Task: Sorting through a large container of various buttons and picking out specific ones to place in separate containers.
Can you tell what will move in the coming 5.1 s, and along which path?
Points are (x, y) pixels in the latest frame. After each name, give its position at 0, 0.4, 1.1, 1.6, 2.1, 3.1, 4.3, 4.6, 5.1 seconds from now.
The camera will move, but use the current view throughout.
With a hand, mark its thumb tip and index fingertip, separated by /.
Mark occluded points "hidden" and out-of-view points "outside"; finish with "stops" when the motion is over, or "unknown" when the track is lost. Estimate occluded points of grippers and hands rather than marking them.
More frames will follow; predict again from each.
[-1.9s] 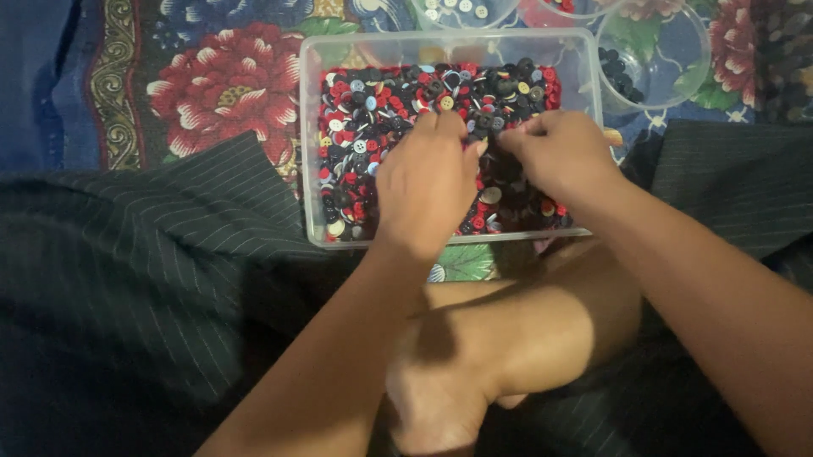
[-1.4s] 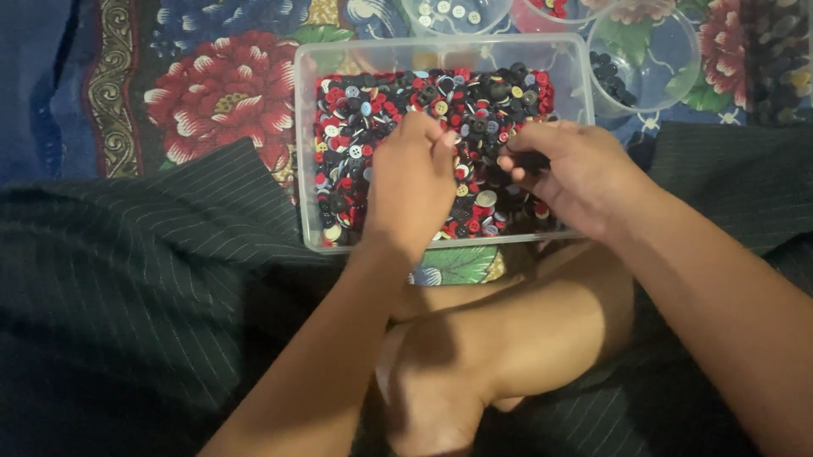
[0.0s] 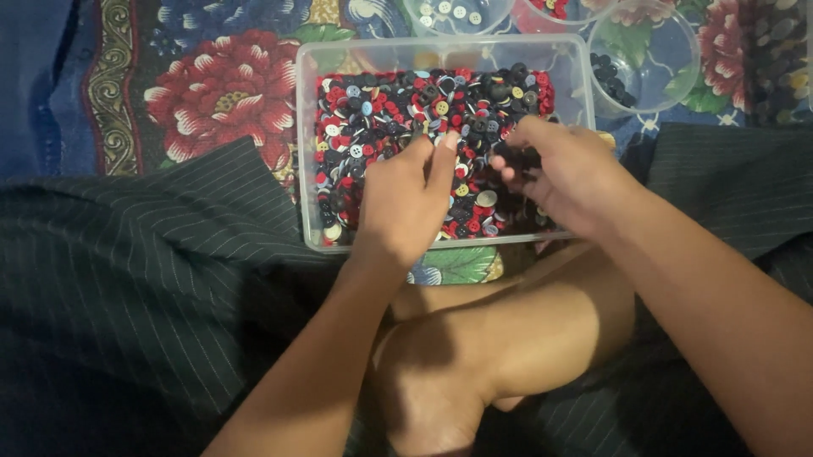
left hand: (444, 145)/(441, 192) (441, 143)/(454, 173) (461, 155)/(452, 187) (462, 158)/(451, 188) (466, 163)/(448, 184) (446, 167)/(452, 146) (614, 125)/(602, 92) (662, 68)/(678, 49) (634, 71)/(638, 58)
right hand: (507, 135)/(509, 136) (498, 131)/(505, 149) (496, 142)/(506, 151) (509, 169)/(516, 177) (548, 111)/(555, 111) (637, 65)/(600, 71) (721, 40)/(737, 24) (703, 51)/(710, 32) (708, 47)/(701, 33)

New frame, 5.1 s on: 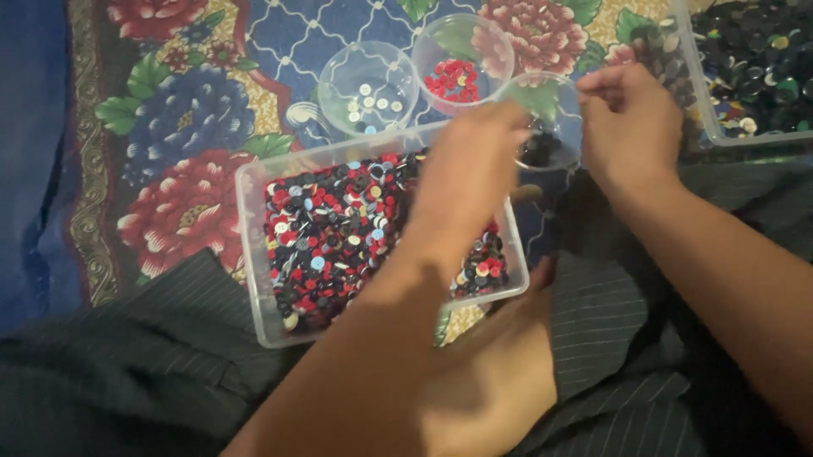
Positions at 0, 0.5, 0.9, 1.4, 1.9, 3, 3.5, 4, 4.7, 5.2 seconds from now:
left hand: (516, 147)/(519, 134) (374, 278)/(366, 261) (370, 264)/(359, 264) (365, 261)/(355, 261) (363, 269)/(364, 267) (381, 277)/(377, 276) (365, 268)/(373, 265) (357, 269)/(361, 264) (375, 270)/(366, 270) (368, 275)/(368, 282)
right hand: (595, 105)/(587, 94) (419, 264)/(412, 248) (416, 259)/(413, 249) (419, 256)/(407, 249) (420, 256)/(410, 246) (436, 249)/(429, 241) (442, 257)/(425, 246) (441, 238)/(434, 228) (437, 244)/(430, 235) (438, 238)/(431, 227)

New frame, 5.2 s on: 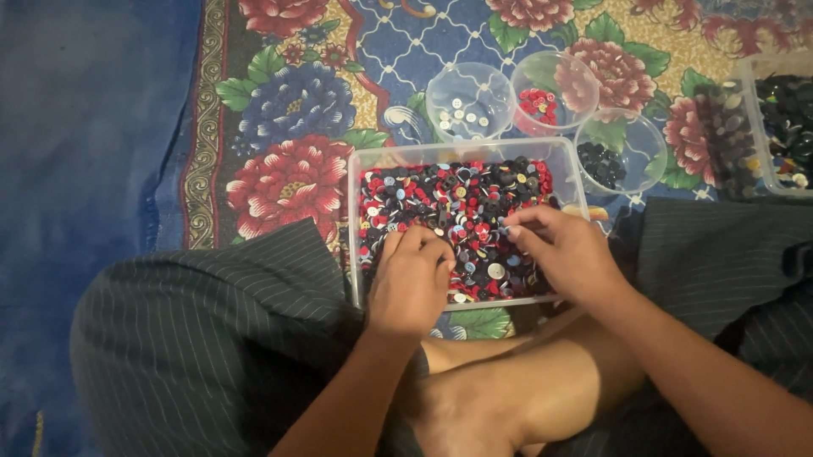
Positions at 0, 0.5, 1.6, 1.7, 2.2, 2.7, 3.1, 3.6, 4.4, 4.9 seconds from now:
bunch of red buttons: hidden hidden hidden hidden (516, 229) (523, 210) hidden hidden hidden hidden
left hand: (450, 263)/(448, 270) (460, 262)/(455, 252) (452, 257)/(456, 252) (452, 257)/(456, 253) (455, 252)/(453, 250) (448, 250)/(452, 246) (453, 259)/(450, 249) (459, 267)/(457, 264) (455, 262)/(455, 257) (449, 259)/(449, 255)
right hand: (517, 237)/(509, 228) (497, 290)/(484, 265) (500, 249)/(491, 236) (506, 238)/(501, 226) (520, 214)/(508, 205) (529, 219)/(513, 201) (520, 233)/(525, 220) (508, 266)/(510, 257) (512, 254)/(513, 247) (504, 287)/(500, 275)

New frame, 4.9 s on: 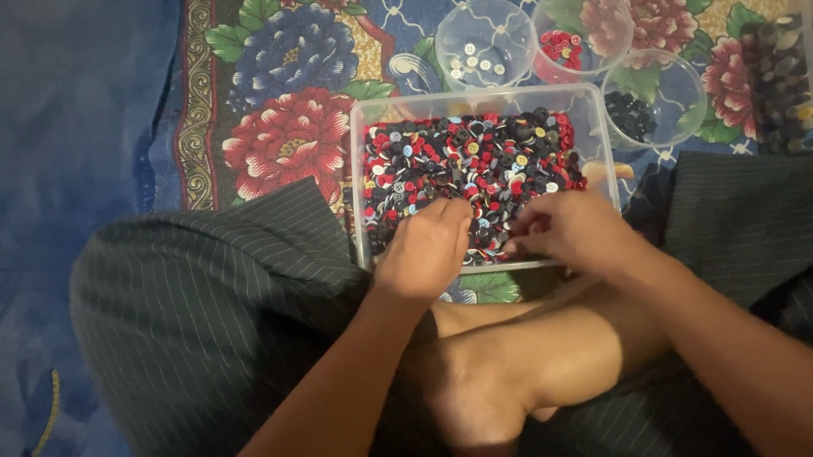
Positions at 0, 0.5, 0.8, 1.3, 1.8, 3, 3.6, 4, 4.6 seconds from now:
left hand: (465, 222)/(465, 219) (469, 218)/(470, 220) (469, 219)/(470, 222) (469, 220)/(470, 221) (475, 247)/(468, 237) (473, 238)/(473, 223) (476, 250)/(473, 236) (472, 241)/(473, 234) (480, 223)/(473, 225)
right hand: (523, 252)/(519, 239) (523, 212)/(528, 221) (528, 216)/(526, 198) (536, 195)/(524, 198) (511, 235)/(511, 226) (534, 207)/(523, 211) (522, 225)/(521, 229) (511, 252)/(513, 237) (518, 228)/(522, 224)

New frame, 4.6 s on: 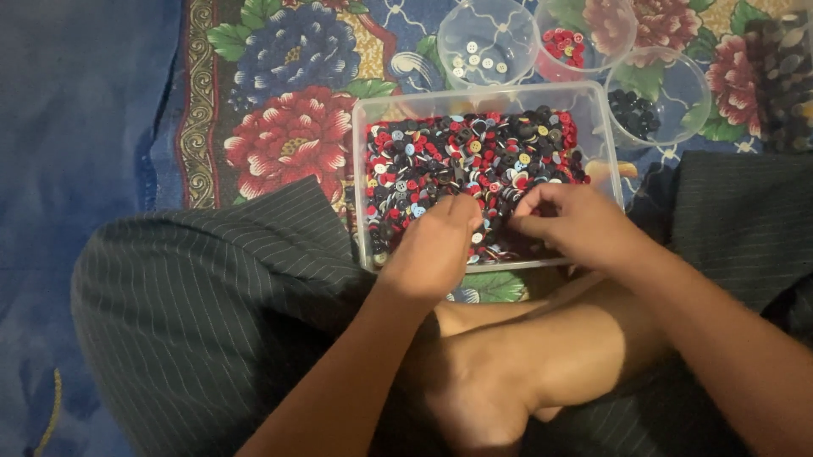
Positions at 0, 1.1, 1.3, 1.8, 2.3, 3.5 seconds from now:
left hand: (476, 223)/(469, 225) (472, 210)/(474, 199) (474, 210)/(476, 198) (473, 208)/(475, 201) (563, 88)/(584, 47) (528, 205)/(513, 201)
right hand: (515, 228)/(519, 224) (595, 23)/(599, 21) (594, 22)/(590, 9) (618, 35)/(618, 29) (582, 203)/(579, 189) (560, 229)/(551, 213)

